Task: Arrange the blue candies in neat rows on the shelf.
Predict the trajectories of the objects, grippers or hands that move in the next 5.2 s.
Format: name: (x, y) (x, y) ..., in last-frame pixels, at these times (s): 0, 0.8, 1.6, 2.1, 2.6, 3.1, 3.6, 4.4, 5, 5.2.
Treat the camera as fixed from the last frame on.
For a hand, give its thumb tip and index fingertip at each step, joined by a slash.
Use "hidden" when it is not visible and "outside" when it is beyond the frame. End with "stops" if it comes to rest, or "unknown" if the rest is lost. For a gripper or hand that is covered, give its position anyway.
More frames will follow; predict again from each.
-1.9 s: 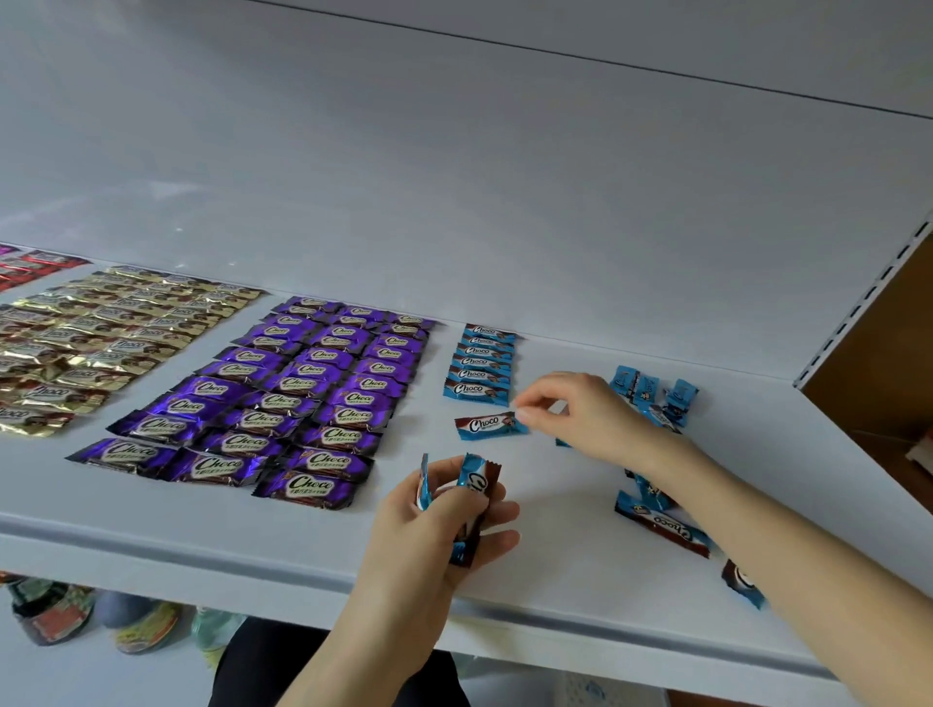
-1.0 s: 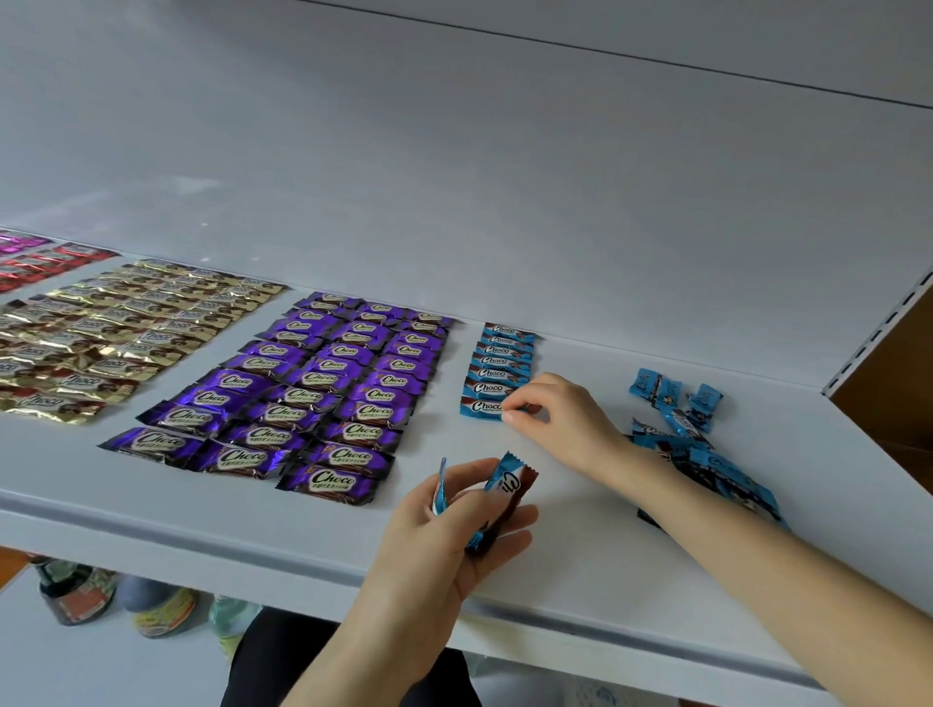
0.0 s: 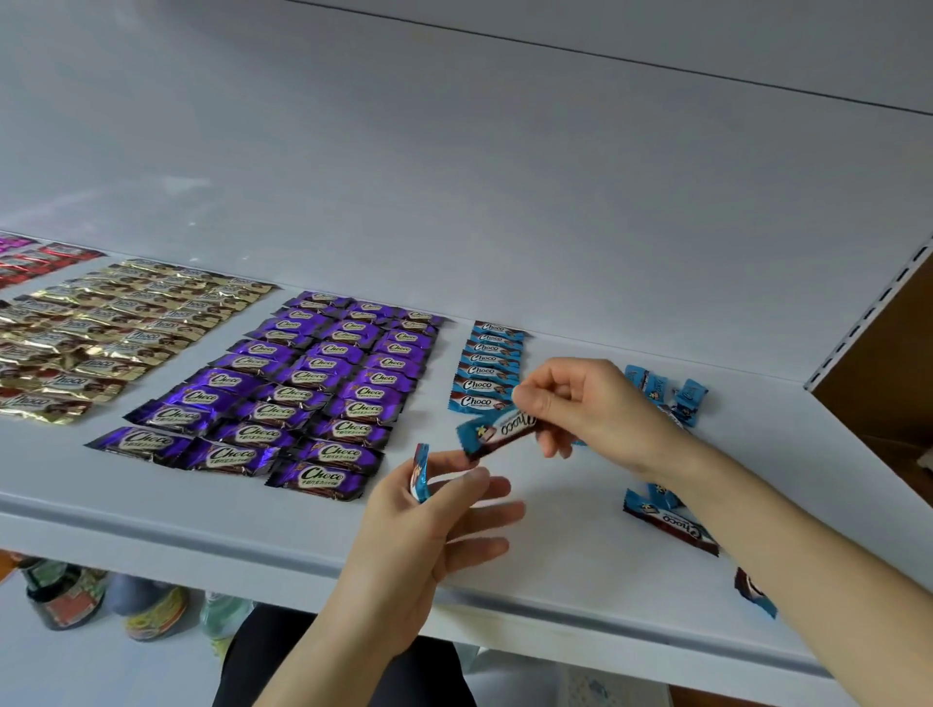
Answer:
blue Choco candy: (500, 429) (505, 443) (476, 423) stops
blue Choco candy: (420, 475) (456, 502) (469, 514) (466, 513) (466, 494) (492, 493) (502, 459) (480, 451) (471, 442) (472, 442)
left hand: (494, 470)/(493, 462) (561, 484)/(487, 522) (478, 485)/(485, 478) (476, 479)/(483, 474) (480, 486)/(486, 468) (507, 496)/(508, 486) (485, 479)/(484, 458) (485, 520)/(474, 529) stops
right hand: (510, 396)/(512, 405) (495, 446)/(499, 427) (495, 425)/(493, 412) (491, 422)/(482, 409) (495, 422)/(486, 409) (507, 387)/(497, 393) (514, 418)/(518, 405) (493, 437)/(492, 433) (484, 445)/(488, 439) (485, 444)/(489, 435)

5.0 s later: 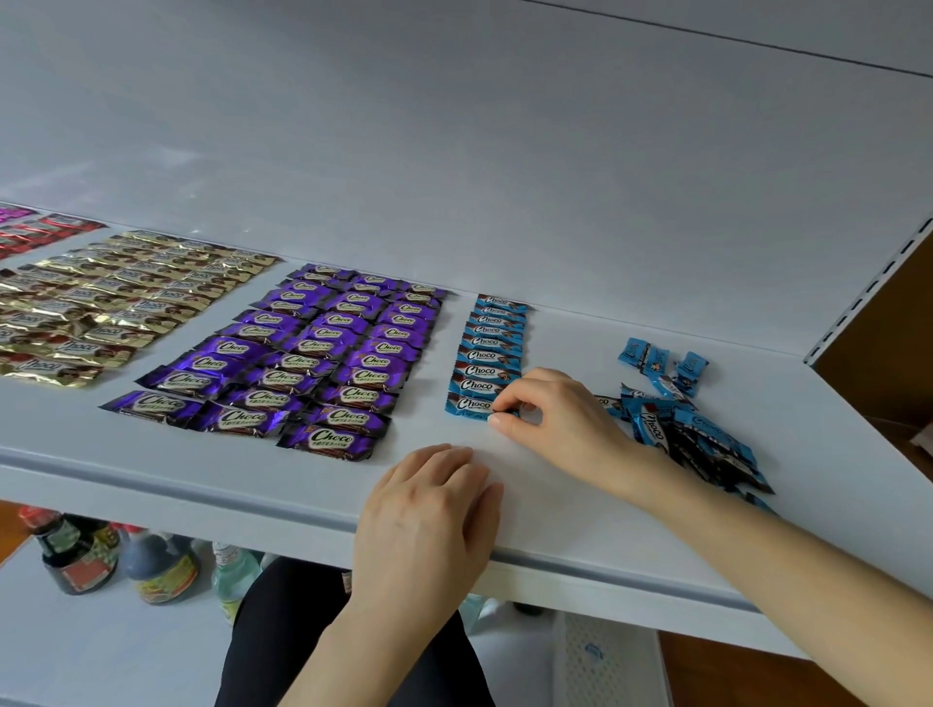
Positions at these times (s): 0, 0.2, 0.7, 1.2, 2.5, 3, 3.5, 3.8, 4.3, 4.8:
blue Choco candy: hidden hidden hidden hidden (681, 401) (662, 405) (569, 414) (540, 426) (519, 466) (476, 451)
bunch of blue candies: (692, 440) (692, 440) (692, 440) (685, 442) (587, 440) (546, 450) (455, 486) (432, 499) (425, 520) (418, 551)
left hand: (489, 478)/(477, 493) (489, 480)/(477, 494) (493, 484)/(477, 503) (711, 494)/(669, 375) (612, 422)/(586, 416) (567, 428)/(547, 423) (472, 458)/(453, 459) (445, 481)/(418, 468) (444, 502)/(423, 468) (439, 541)/(425, 500)
right hand: (489, 411)/(492, 406) (489, 410)/(493, 403) (566, 390)/(558, 391) (724, 452)/(720, 424) (692, 376)/(674, 390) (644, 415)/(638, 373) (569, 392)/(552, 393) (539, 403)/(530, 412) (516, 469)/(538, 445) (502, 448)/(484, 436)

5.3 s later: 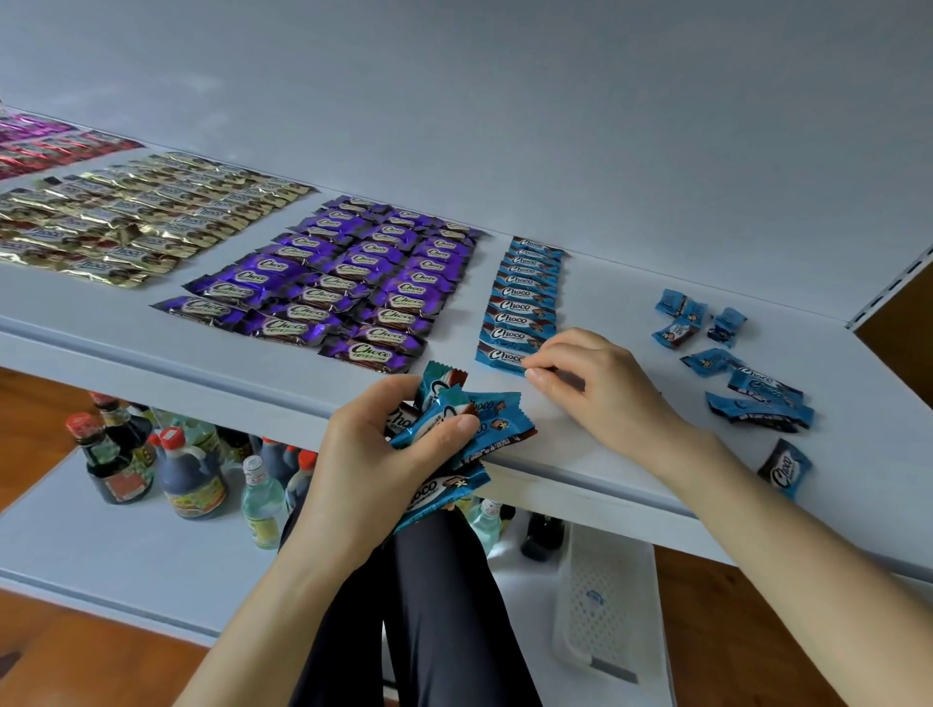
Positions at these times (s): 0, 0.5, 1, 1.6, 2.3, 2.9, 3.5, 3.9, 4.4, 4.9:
blue Choco candy: hidden hidden hidden (533, 389) (523, 383) (504, 388) (499, 380) (499, 376) (504, 378) (526, 358)
bunch of blue candies: (456, 439) (456, 438) (457, 438) (493, 422) (450, 455) (451, 466) (450, 465) (451, 467) (452, 466) (508, 395)
left hand: (479, 425)/(464, 394) (479, 421)/(466, 393) (479, 422)/(464, 393) (522, 411)/(509, 373) (479, 438)/(469, 406) (482, 448)/(471, 414) (478, 447)/(471, 413) (480, 448)/(470, 415) (479, 450)/(469, 413) (541, 388)/(522, 353)
right hand: (531, 370)/(523, 366) (532, 367)/(521, 356) (536, 361)/(524, 346) (537, 364)/(534, 372) (533, 362)/(531, 362) (527, 404)/(523, 394) (518, 388)/(512, 372) (521, 384)/(514, 371) (545, 373)/(541, 359) (586, 332)/(565, 337)

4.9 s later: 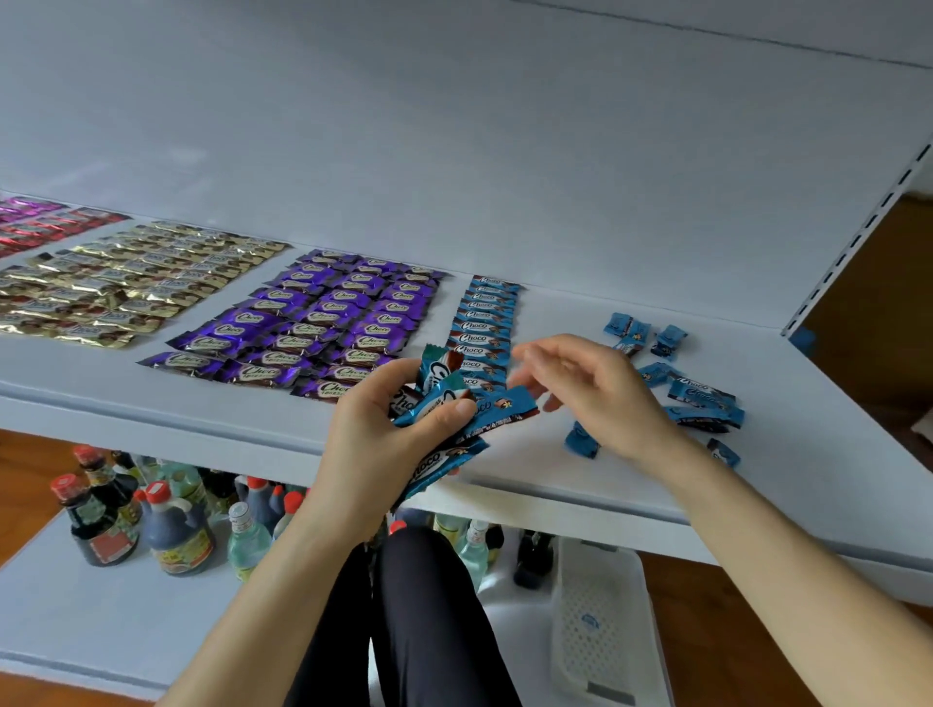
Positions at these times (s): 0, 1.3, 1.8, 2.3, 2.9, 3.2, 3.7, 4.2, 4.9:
bunch of blue candies: (452, 413) (484, 231) (475, 255) (475, 254) (509, 265) (509, 269) (503, 255) (477, 241) (484, 243)
blue Choco candy: hidden (547, 295) (538, 285) (533, 288) (544, 267) stops
blue Choco candy: hidden hidden hidden hidden (508, 237) (535, 232) (535, 237) (556, 267) (543, 324)
left hand: (477, 404)/(464, 376) (503, 224)/(488, 201) (482, 257)/(477, 233) (486, 254)/(475, 230) (519, 267)/(510, 255) (518, 265)/(520, 252) (501, 248)/(501, 233) (470, 234)/(470, 233) (476, 236)/(475, 234)
right hand: (519, 354)/(505, 360) (563, 296)/(563, 293) (558, 296)/(568, 305) (558, 297)/(565, 311) (538, 228)/(527, 224) (535, 236)/(535, 233) (541, 236)/(540, 237) (573, 261)/(571, 261) (542, 322)/(545, 321)

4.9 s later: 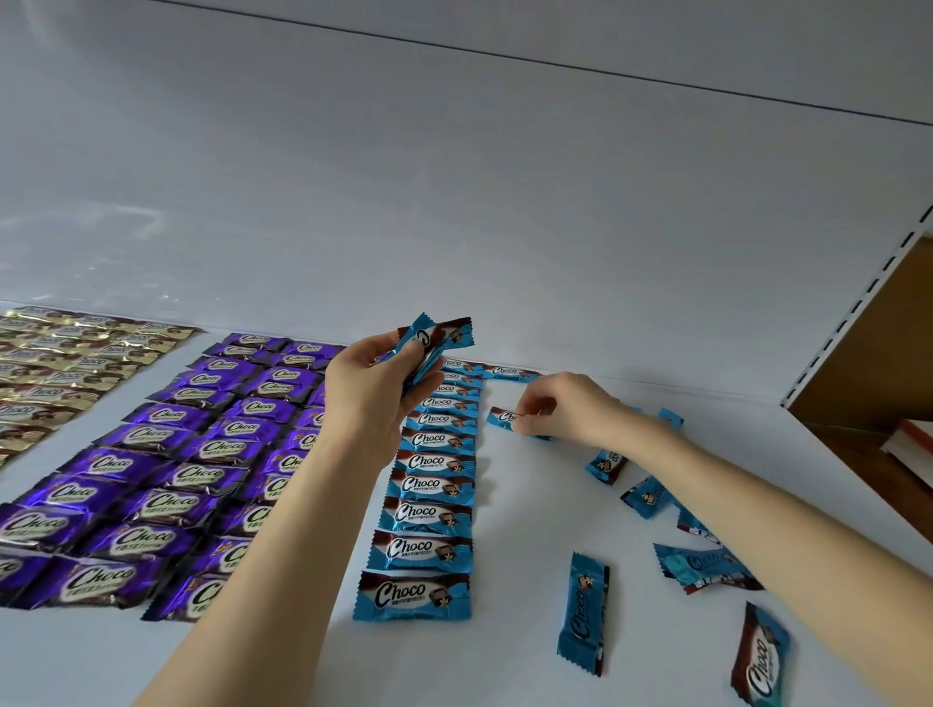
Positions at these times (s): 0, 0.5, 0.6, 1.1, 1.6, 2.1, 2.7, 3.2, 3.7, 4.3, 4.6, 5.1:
bunch of blue candies: (432, 344) (429, 343) (430, 342) (428, 342) (454, 357) (469, 372) (418, 344) (417, 343) (425, 347) (454, 377) (462, 400) hidden
blue Choco candy: (513, 421) (505, 391) (501, 390) (497, 384) (506, 385) stops
blue Choco candy: (452, 334) (449, 333) (450, 333) (450, 333) (479, 348) (510, 363) (517, 415) (505, 402) stops
blue Choco candy: hidden hidden hidden hidden hidden hidden (417, 332) (421, 334) (428, 332) (470, 351) (492, 362) (532, 424)
left hand: (421, 337)/(420, 334) (418, 336)/(419, 332) (420, 334)/(420, 332) (418, 334)/(418, 332) (446, 346)/(449, 345) (470, 362)/(480, 357) (416, 346)/(414, 334) (411, 347)/(411, 334) (417, 348)/(417, 337) (451, 357)/(454, 353) (471, 368)/(475, 367) (460, 358)/(464, 355)
right hand: (512, 421)/(516, 418) (525, 388)/(527, 402) (522, 385)/(525, 403) (521, 383)/(529, 405) (512, 343)/(503, 318) (511, 377)/(510, 350) (534, 413)/(526, 406) (525, 396)/(516, 400) (525, 392)/(515, 404) (501, 361)/(492, 326) (508, 370)/(494, 335) (522, 405)/(501, 391)

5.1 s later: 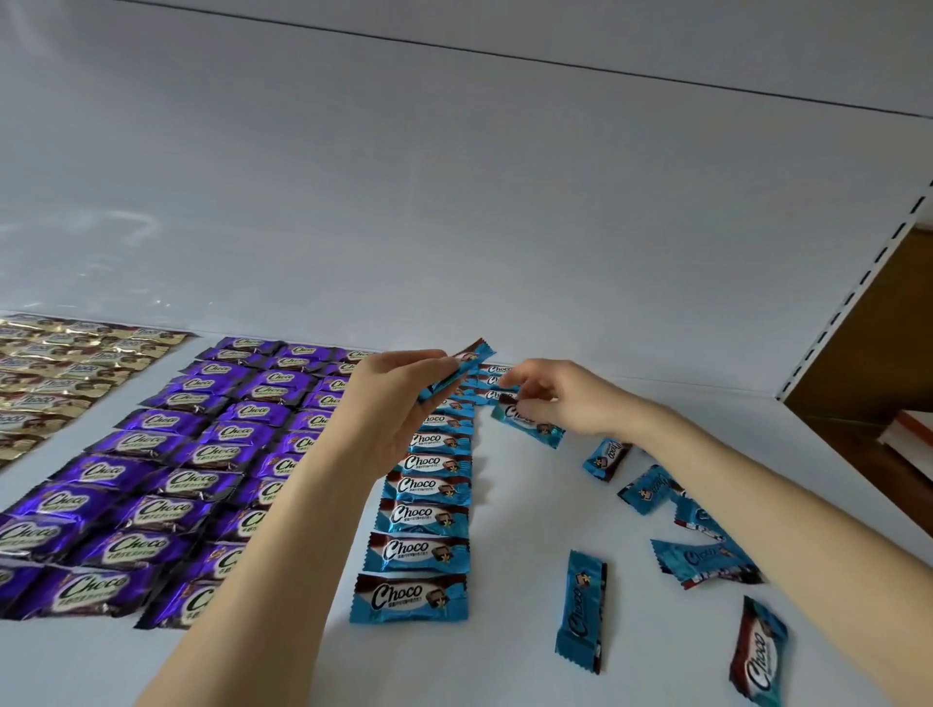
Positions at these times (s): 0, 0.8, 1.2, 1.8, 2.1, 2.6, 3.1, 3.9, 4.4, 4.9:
blue Choco candy: (528, 423) (501, 412) (500, 411) (514, 418) stops
blue Choco candy: (456, 370) (458, 354) (458, 360) (514, 396) (554, 391) (522, 440) (510, 437) (504, 434) (515, 439) (515, 439)
blue Choco candy: (582, 611) (582, 611) (582, 611) (582, 611) (582, 611) (582, 611) (582, 611) (582, 611) (595, 596) hidden
small heap of blue candies: (695, 526) (695, 526) (695, 526) (695, 526) (695, 526) (695, 526) (695, 526) (695, 526) (695, 526) (885, 696)
left hand: (454, 358)/(458, 355) (439, 349)/(438, 349) (437, 350)/(441, 350) (486, 381)/(494, 382) (512, 399)/(527, 397) (577, 574)/(554, 595) (578, 576)/(553, 596) (578, 578)/(552, 602) (647, 609)/(603, 547) (763, 665)/(645, 479)
right hand: (518, 404)/(496, 390) (524, 404)/(511, 410) (522, 404)/(509, 410) (523, 404)/(514, 378) (564, 395)/(556, 387) (538, 436)/(531, 436) (528, 429)/(521, 430) (526, 425)/(517, 424) (610, 431)/(600, 415) (758, 520)/(717, 487)

